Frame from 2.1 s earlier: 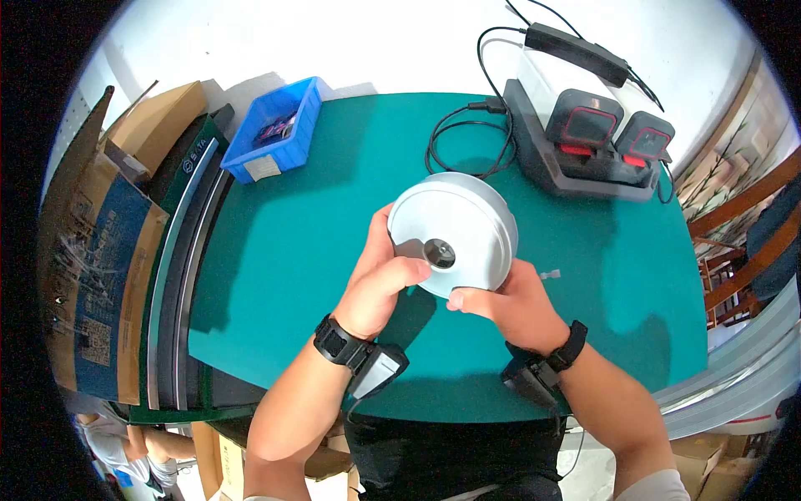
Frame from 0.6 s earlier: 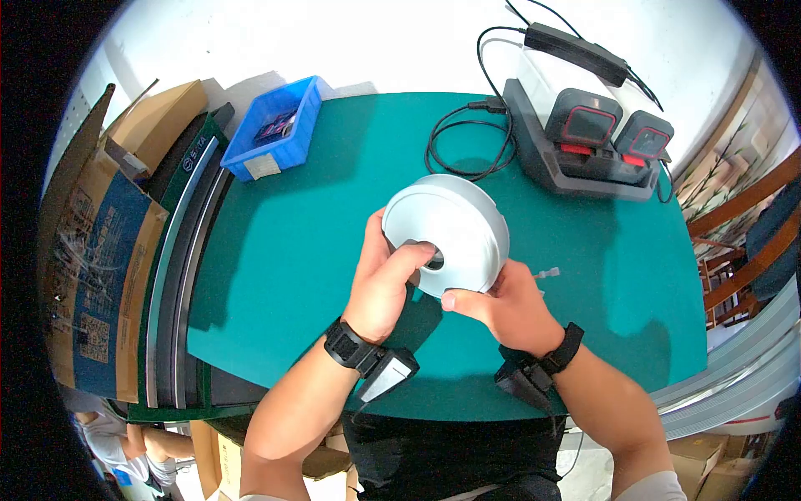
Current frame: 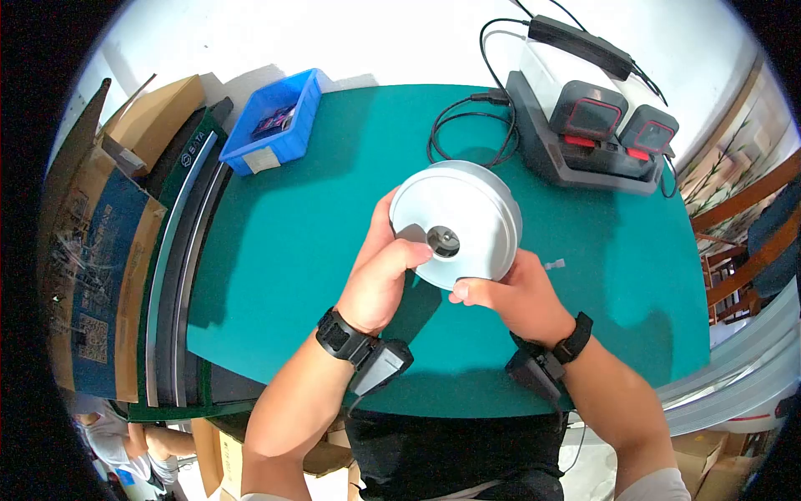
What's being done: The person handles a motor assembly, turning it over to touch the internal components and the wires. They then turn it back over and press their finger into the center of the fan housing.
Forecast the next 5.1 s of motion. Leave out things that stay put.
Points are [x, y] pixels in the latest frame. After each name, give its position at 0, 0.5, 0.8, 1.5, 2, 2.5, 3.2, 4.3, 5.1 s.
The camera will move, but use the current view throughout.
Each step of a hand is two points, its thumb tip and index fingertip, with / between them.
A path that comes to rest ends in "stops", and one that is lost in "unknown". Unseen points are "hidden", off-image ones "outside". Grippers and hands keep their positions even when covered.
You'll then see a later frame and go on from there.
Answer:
round silver motor assembly with wires: [456, 224] [447, 228] [448, 227] [452, 226] [449, 230] [453, 227] [441, 232] [449, 227] [450, 226]
left hand: [421, 246]/[415, 187] [425, 239]/[403, 199] [425, 242]/[402, 194] [422, 245]/[404, 186] [432, 247]/[402, 189] [422, 251]/[404, 185] [410, 250]/[389, 197] [420, 242]/[396, 192] [425, 260]/[401, 188]

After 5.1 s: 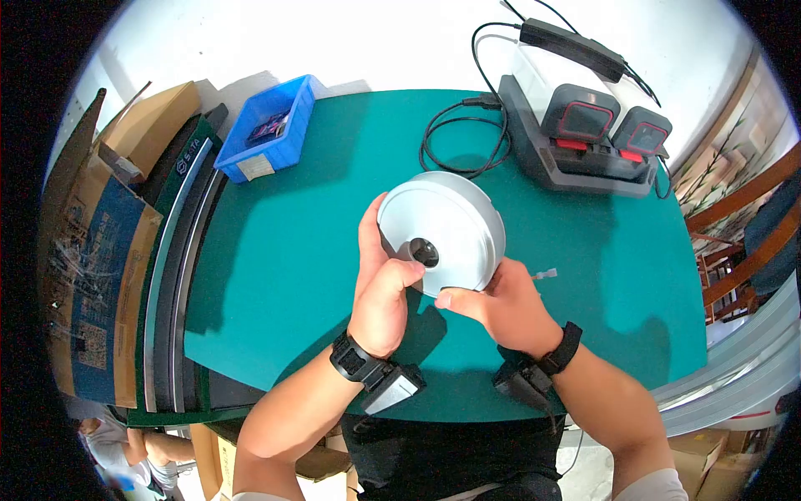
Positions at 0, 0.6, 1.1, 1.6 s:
round silver motor assembly with wires: [441, 233] [433, 243] [427, 248] hidden
left hand: [415, 267]/[392, 195] [404, 214]/[412, 205] [375, 205]/[403, 206] unknown
right hand: [444, 299]/[442, 265] [443, 306]/[437, 274] outside/[475, 489] unknown

